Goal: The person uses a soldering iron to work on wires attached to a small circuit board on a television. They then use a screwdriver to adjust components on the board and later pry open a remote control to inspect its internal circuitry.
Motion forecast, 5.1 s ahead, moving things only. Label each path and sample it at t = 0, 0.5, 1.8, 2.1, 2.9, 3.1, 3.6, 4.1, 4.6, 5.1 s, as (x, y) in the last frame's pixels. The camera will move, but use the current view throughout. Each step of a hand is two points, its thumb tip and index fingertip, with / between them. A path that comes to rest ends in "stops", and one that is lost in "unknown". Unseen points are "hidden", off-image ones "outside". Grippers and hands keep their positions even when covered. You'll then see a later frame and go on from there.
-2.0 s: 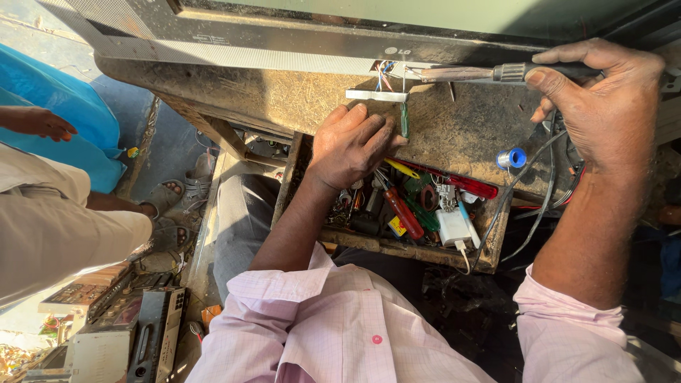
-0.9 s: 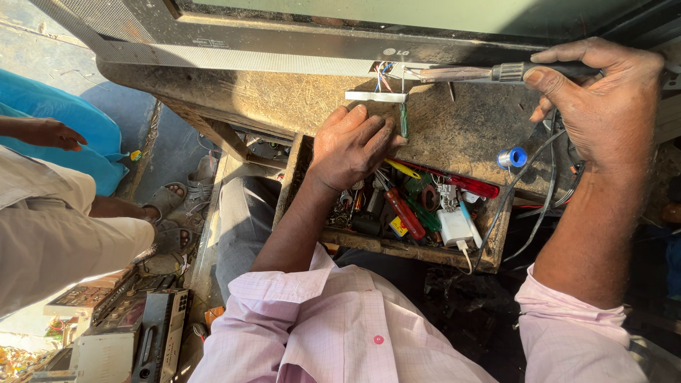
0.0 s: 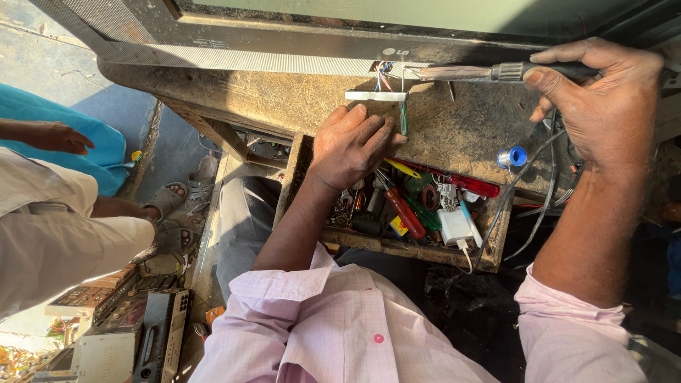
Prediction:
soldering iron: (511, 72) (613, 165) hidden (620, 175) stops
small green screwdriver: (403, 110) (403, 110) (403, 110) (403, 110) (403, 97) (400, 96) (401, 99) (408, 103) (403, 97) (409, 107)
small circuit board with button panel: (376, 96) (374, 90) (375, 85) (378, 84) (377, 86) (373, 85) stops
left hand: (402, 141)/(388, 127) (393, 139)/(388, 119) (394, 124)/(389, 100) (376, 115)/(368, 80) (345, 105)/(348, 82) (346, 105)/(347, 82) (339, 104)/(345, 82) stops
right hand: (529, 62)/(537, 52) (646, 179)/(655, 176) (598, 176)/(612, 176) (399, 139)/(429, 122) (398, 104)/(394, 113) (401, 101)/(389, 119) (391, 107)/(377, 128) (386, 102)/(387, 120) (392, 107)/(379, 131) (402, 100)/(390, 121)

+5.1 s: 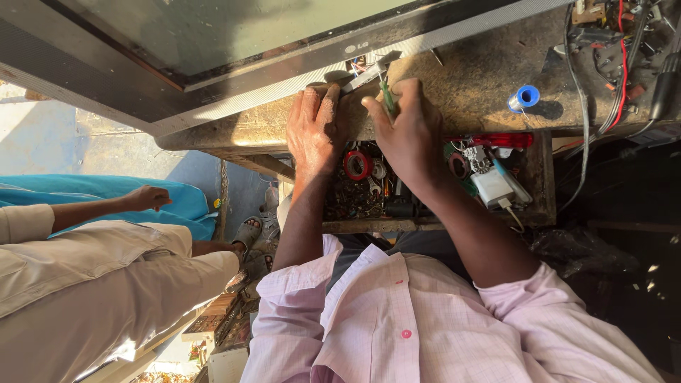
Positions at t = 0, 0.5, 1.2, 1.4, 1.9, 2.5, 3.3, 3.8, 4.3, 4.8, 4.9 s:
small green screwdriver: (384, 88) (382, 83) (383, 83) (385, 91) (388, 111) (469, 92) stops
thin metal pin: (437, 56) (437, 56) (437, 56) (437, 56) (437, 56) (437, 56) (437, 56) (437, 56) (432, 59) (427, 61) (407, 62)
left hand: (341, 108)/(335, 85) (338, 110)/(334, 85) (338, 110)/(334, 83) (341, 108)/(334, 83) (338, 107)/(334, 85) (345, 97)/(336, 81) (356, 110)/(342, 81) (348, 103)/(350, 94) (353, 106)/(350, 98) (351, 104)/(347, 83) (349, 101)/(345, 80)
right hand: (390, 83)/(391, 105) (388, 91)/(381, 114) (390, 91)/(381, 119) (384, 91)/(388, 108) (387, 120)/(395, 132) (410, 98)/(415, 83) (453, 62)/(453, 51) (475, 65)/(479, 57) (436, 57)/(449, 46) (431, 66)/(429, 59) (424, 65)/(419, 54)

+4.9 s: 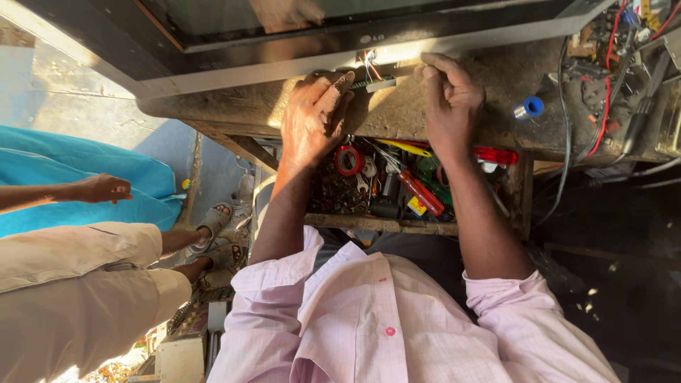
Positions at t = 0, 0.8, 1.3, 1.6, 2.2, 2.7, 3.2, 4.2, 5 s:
thin metal pin: (413, 64) (408, 83) (472, 76) stops
left hand: (350, 94)/(350, 72) (346, 92)/(341, 71) (345, 94)/(346, 77) (343, 93)/(346, 77) (343, 94)/(343, 76) (339, 85)/(340, 74) stops
right hand: (427, 70)/(424, 59) (415, 81)/(417, 75) (483, 74)/(492, 71) (488, 81)/(490, 76) (514, 94)/(523, 82) (474, 96)/(480, 83) (482, 70)/(486, 62) (400, 89)/(399, 83) (391, 90)/(396, 86)

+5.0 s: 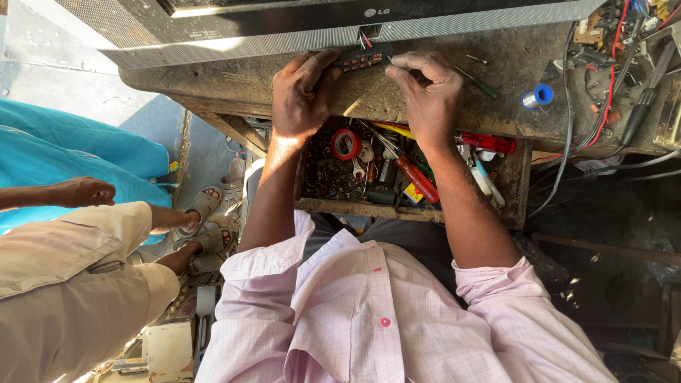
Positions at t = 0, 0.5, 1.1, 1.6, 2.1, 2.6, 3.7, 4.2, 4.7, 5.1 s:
small circuit board with button panel: (363, 61) (360, 62) (361, 61) (362, 58) (370, 54) (368, 58) (371, 51) (370, 48) (373, 45) (376, 44)
left hand: (337, 68)/(337, 52) (336, 68)/(336, 53) (335, 67)/(335, 48) (351, 71)/(349, 39) (353, 63)/(358, 43) (352, 72)/(355, 53) (352, 66)/(358, 45) (354, 64)/(362, 41) (355, 57)/(364, 29) (348, 67)/(361, 41)
right hand: (391, 71)/(396, 66) (388, 71)/(391, 63) (379, 71)/(389, 44) (378, 65)/(391, 46) (383, 57)/(391, 55) (382, 55)/(388, 62) (384, 52)/(386, 61) (383, 46)/(385, 56) (384, 41)/(389, 50) (388, 45)/(392, 52)

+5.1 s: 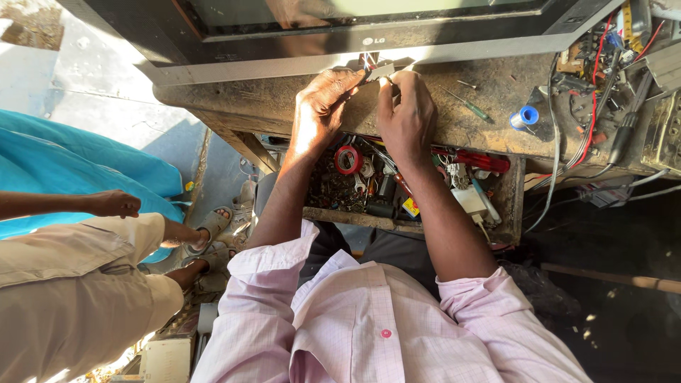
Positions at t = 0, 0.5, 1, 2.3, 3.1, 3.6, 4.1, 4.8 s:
small circuit board with button panel: (378, 72) (390, 79) (388, 86) (384, 82) (378, 74) (374, 74) (375, 71) (376, 68)
long red screwdriver: (464, 157) (464, 157) (464, 157) (464, 157) (464, 157) (464, 157) (464, 157) (440, 170)
left hand: (353, 91)/(364, 68) (353, 112)/(368, 82) (360, 125)/(373, 87) (355, 113)/(356, 74) (346, 101)/(352, 69) (342, 97)/(346, 68) (331, 116)/(335, 99) (348, 91)/(348, 63)
right hand: (389, 73)/(392, 80) (401, 88)/(401, 91) (402, 93)/(407, 90) (401, 89)/(402, 88) (391, 84)/(396, 84) (386, 81)/(393, 81) (403, 131)/(408, 139) (485, 196)/(486, 186)

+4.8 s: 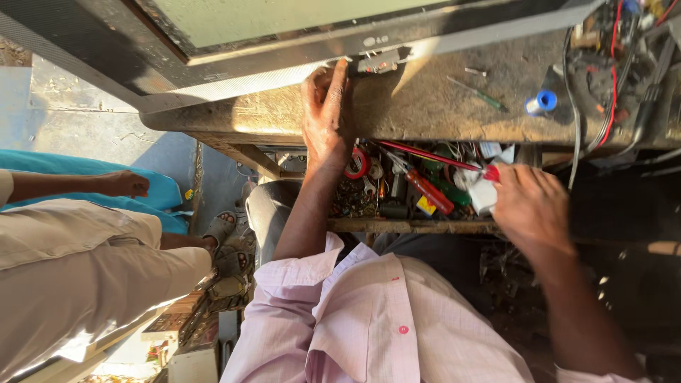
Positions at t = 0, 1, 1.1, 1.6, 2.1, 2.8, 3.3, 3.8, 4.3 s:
small circuit board with button panel: (377, 63) (371, 64) (371, 65) (342, 74) hidden hidden hidden hidden hidden
long red screwdriver: (452, 163) (451, 190) (450, 191) (462, 219) (433, 165) (465, 146) stops
wooden tool drawer: (419, 186) (419, 186) (419, 186) (419, 186) (419, 186) (415, 187) (412, 180) (413, 168) (414, 167)
left hand: (349, 90)/(346, 61) (386, 92)/(340, 59) (385, 92)/(340, 60) (359, 92)/(331, 68) (324, 172)/(267, 155) (319, 215)/(321, 212) (313, 207)/(303, 200) (325, 193)/(305, 179) (317, 192)/(299, 182)
right hand: (500, 185)/(500, 174) (472, 262)/(487, 238) (474, 262)/(489, 239) (509, 259)/(520, 242) (477, 199)/(486, 185) (449, 240)/(465, 224) (474, 235)/(495, 211) (517, 191)/(538, 173) (484, 166)/(505, 149)

